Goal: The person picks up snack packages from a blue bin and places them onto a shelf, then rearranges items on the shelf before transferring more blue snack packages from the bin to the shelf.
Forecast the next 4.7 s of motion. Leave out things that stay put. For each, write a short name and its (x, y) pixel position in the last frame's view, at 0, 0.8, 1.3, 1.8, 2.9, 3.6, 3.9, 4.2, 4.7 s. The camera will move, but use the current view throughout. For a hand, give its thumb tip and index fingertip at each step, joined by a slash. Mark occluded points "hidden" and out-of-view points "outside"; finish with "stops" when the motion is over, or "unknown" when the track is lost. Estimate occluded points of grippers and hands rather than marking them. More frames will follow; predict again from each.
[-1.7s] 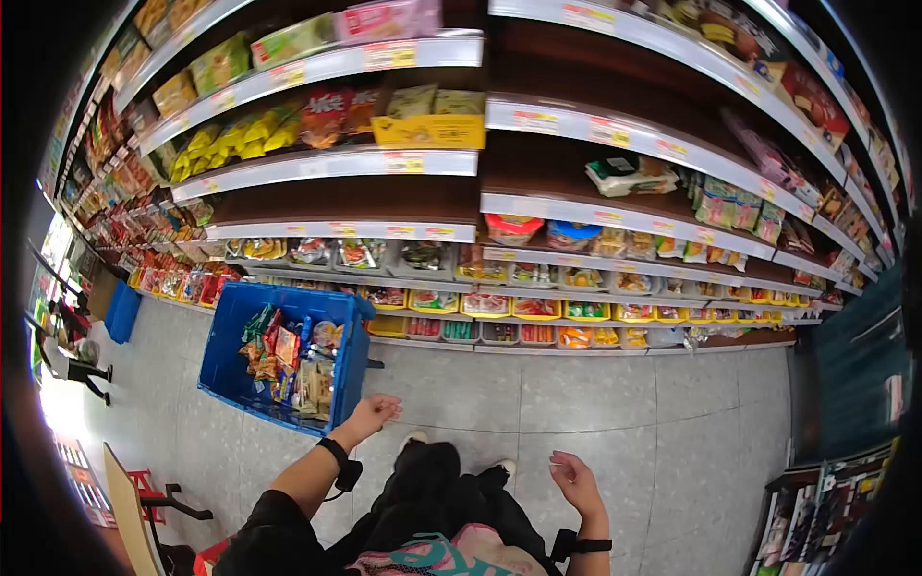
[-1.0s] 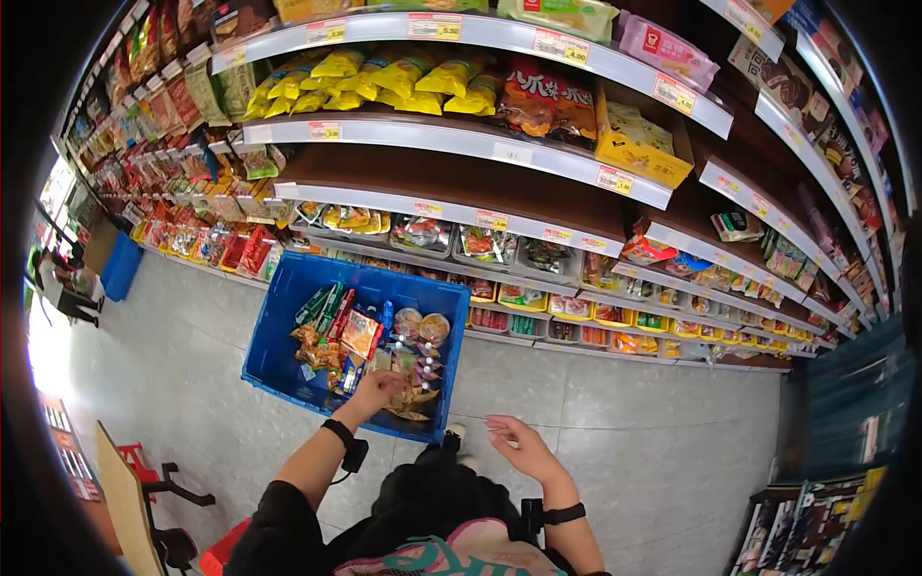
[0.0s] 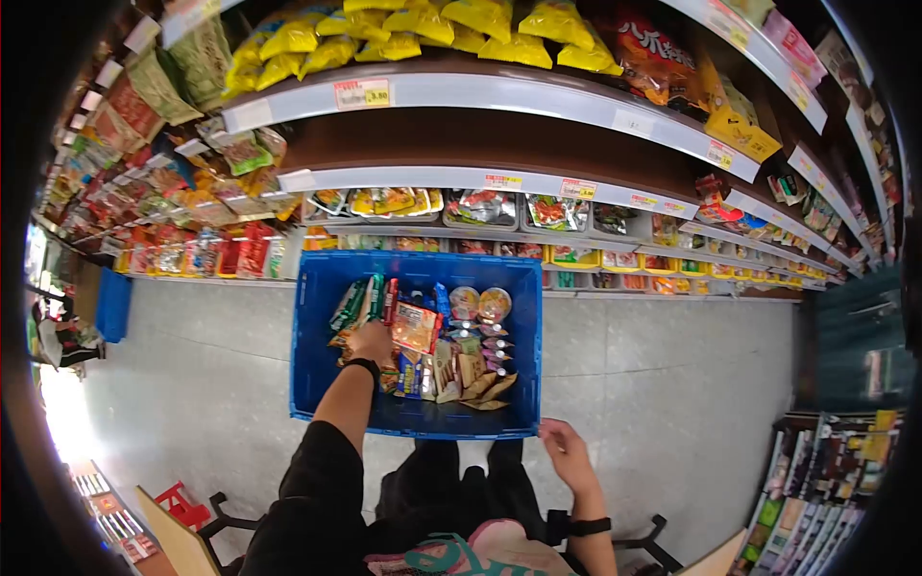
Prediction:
red and orange cracker pack: (390, 301) (438, 346) (482, 372) (457, 357) (457, 364) (461, 366) (495, 362) (522, 391) (497, 407)
red and orange cracker pack: (415, 328) (415, 328) (415, 328) (423, 332) (512, 406) (522, 413) (523, 401) (553, 410) (542, 414)
left hand: (390, 326)/(375, 335) (434, 386)/(426, 384) (472, 376)/(468, 376) (414, 345)/(426, 305) (441, 367)/(419, 346) (464, 369)/(446, 353) (486, 387)/(470, 362) (518, 447)/(526, 415) (394, 344)/(394, 332)
right hand: (544, 435)/(543, 423) (464, 380)/(467, 383) (504, 410)/(498, 405) (503, 425)/(501, 410) (512, 413)/(523, 405) (525, 417)/(537, 412) (532, 400)/(536, 396) (537, 401)/(534, 379) (516, 407)/(514, 386)

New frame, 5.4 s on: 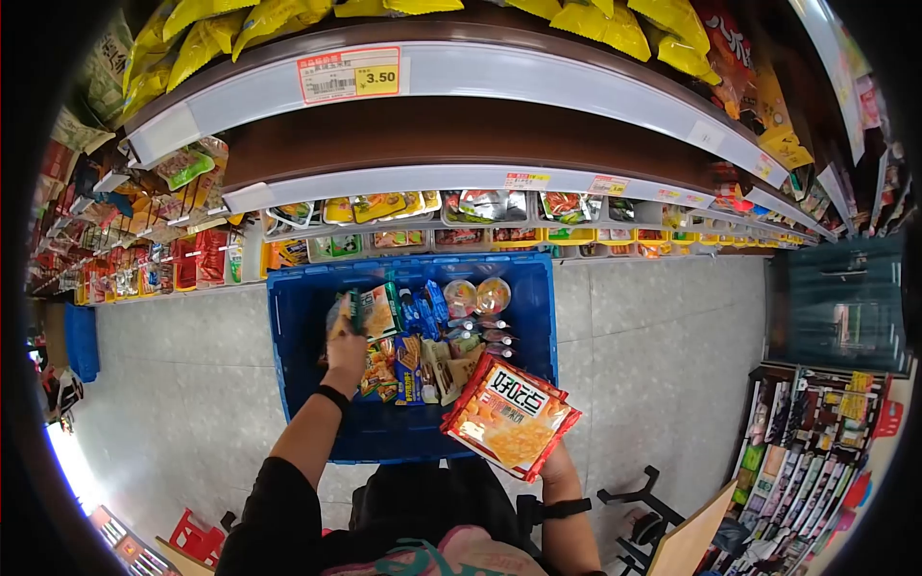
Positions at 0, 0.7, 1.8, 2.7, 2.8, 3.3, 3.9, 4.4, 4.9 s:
red and orange cracker pack: (509, 418) (494, 425) (497, 427) (685, 454) (693, 453) hidden hidden (798, 334) (801, 310)
red and orange cracker pack: (563, 423) (543, 433) (548, 435) (709, 473) (715, 473) hidden hidden hidden hidden
green cracker packs: (367, 312) (368, 311) (398, 327) (645, 430) (665, 424) (726, 356) (791, 322) (811, 315) (811, 296)
left hand: (353, 346)/(361, 328) (370, 324)/(345, 313) (407, 333)/(387, 322) (654, 443)/(643, 424) (676, 437)/(665, 421) (741, 364)/(729, 347) (802, 319)/(791, 304) (820, 312)/(812, 307) (818, 292)/(811, 287)
right hand: (528, 421)/(519, 403) (510, 429)/(509, 409) (517, 432)/(512, 412) (712, 460)/(705, 443) (718, 461)/(709, 445) unknown

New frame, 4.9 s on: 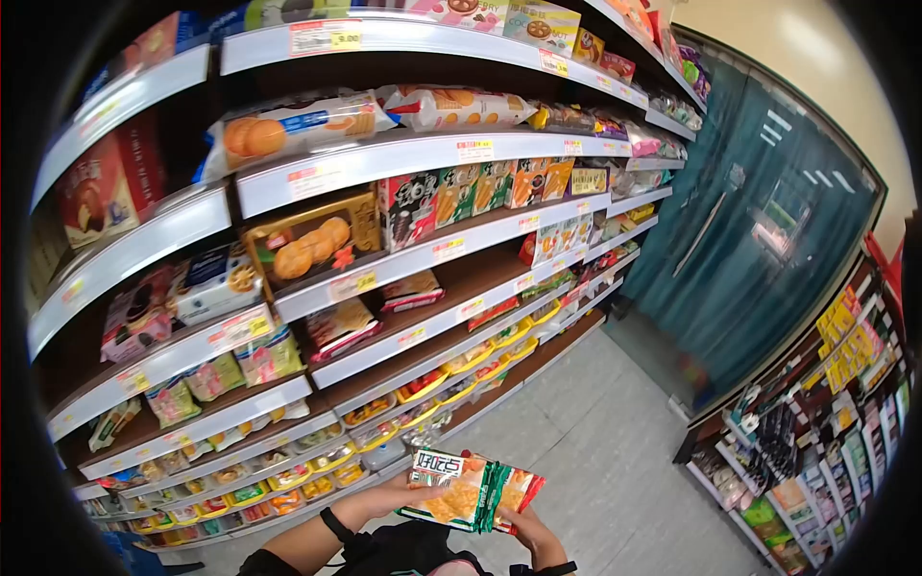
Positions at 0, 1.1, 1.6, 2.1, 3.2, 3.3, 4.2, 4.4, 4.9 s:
red and orange cracker pack: (519, 490) (565, 338) (572, 335) (582, 338) hidden hidden hidden hidden (592, 339)
green cracker packs: (455, 491) (506, 258) (513, 256) (514, 255) (500, 255) (479, 261) (503, 264) stops
left hand: (440, 491)/(444, 475) (491, 253)/(473, 250) (503, 251)/(482, 252) (501, 248)/(484, 246) (480, 248)/(467, 238) (454, 247)/(447, 233) (490, 263)/(464, 262) (485, 254)/(459, 253) (498, 255)/(480, 246)
right hand: (505, 507)/(498, 489) (580, 340)/(565, 334) (588, 335)/(570, 331) (597, 337)/(581, 332) unknown

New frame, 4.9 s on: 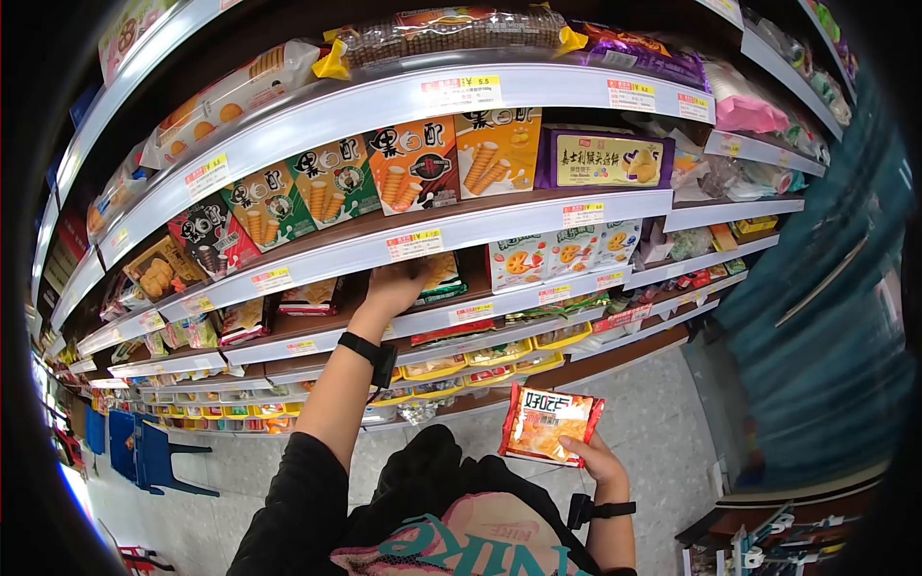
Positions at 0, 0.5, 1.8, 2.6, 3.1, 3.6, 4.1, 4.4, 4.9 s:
red and orange cracker pack: (550, 425) (542, 423) (392, 425) (363, 422) (346, 420) (337, 419) (363, 420) (378, 421) (378, 432)
dark red cracker packs: (242, 320) (242, 320) (229, 329) (230, 330) (232, 330) (237, 326) (282, 308) stops
left hand: (433, 267)/(422, 247) (449, 272)/(433, 251) (255, 340)/(237, 313) (250, 344)/(235, 316) (252, 342)/(238, 316) (259, 336)/(247, 308) (304, 322)/(290, 290) (319, 334)/(303, 289) (381, 471)/(377, 408)
right hand: (562, 441)/(559, 417) (555, 437)/(553, 413) (405, 440)/(420, 413) unknown

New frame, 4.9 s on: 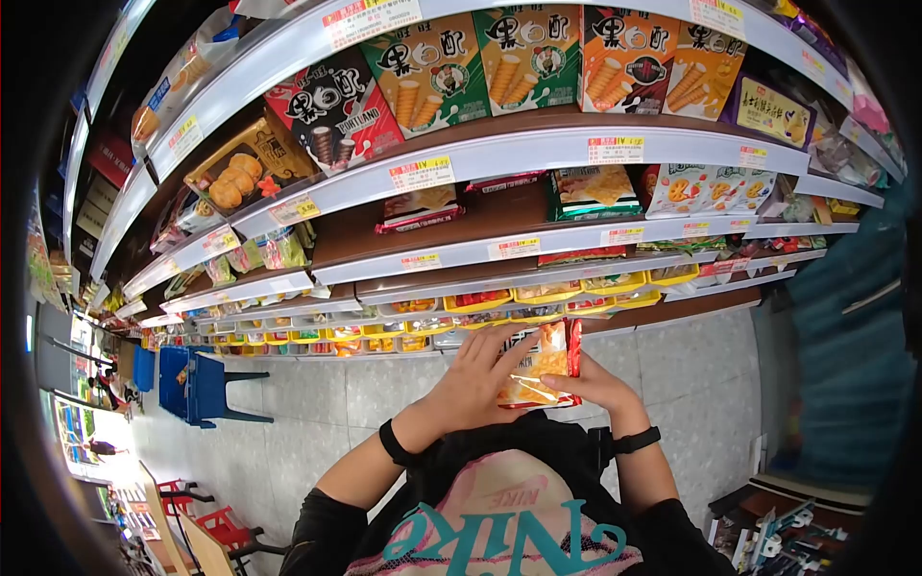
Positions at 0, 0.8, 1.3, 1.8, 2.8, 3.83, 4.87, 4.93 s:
red and orange cracker pack: (533, 364) (506, 351) (490, 343) (475, 335) (348, 233) stops
red and orange cracker pack: (573, 353) (551, 345) (539, 342) (521, 333) (495, 343) (535, 353) hidden hidden
dark red cracker packs: (419, 209) (419, 209) (419, 209) (419, 209) (419, 209) (419, 209) (447, 224) (456, 221)
dark red cracker pack: (503, 183) (503, 183) hidden hidden hidden hidden (461, 208) (468, 206)
left hand: (522, 409)/(537, 336) (492, 397)/(490, 307) (471, 394)/(472, 295) (448, 383)/(465, 294) (343, 251)/(343, 217) (499, 205)/(487, 184) (443, 195)/(435, 177) (453, 196)/(444, 176)
right hand: (544, 382)/(540, 340) (529, 364)/(537, 324) (514, 364)/(524, 325) (495, 359)/(504, 311) (508, 345)/(515, 315) (549, 356)/(552, 327) unknown

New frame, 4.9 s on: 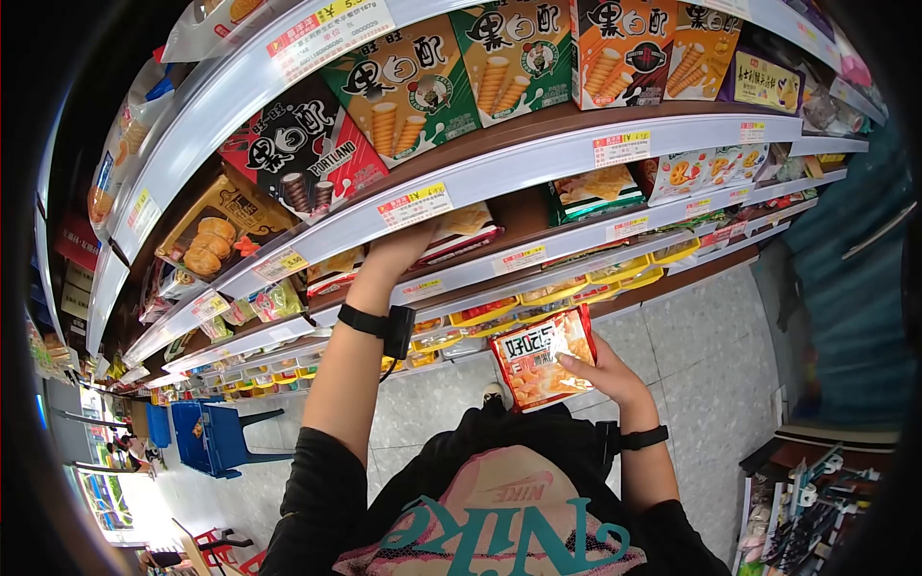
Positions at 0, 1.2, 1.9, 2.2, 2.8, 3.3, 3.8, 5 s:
red and orange cracker pack: (334, 271) (334, 271) (339, 274) (362, 260) hidden hidden hidden hidden
red and orange cracker pack: hidden (536, 352) (469, 352) (470, 358) (472, 361) (337, 309) (312, 299) (319, 291)
dark red cracker packs: (454, 242) (468, 233) (434, 245) stops
dark red cracker pack: (462, 222) (472, 219) (434, 232) stops
left hand: (445, 215)/(431, 194) (462, 246)/(446, 211) (346, 302)/(319, 272) (366, 285)/(344, 258) (453, 381)/(439, 312) (356, 353)/(313, 287) (323, 332)/(282, 269) (374, 314)/(361, 255)

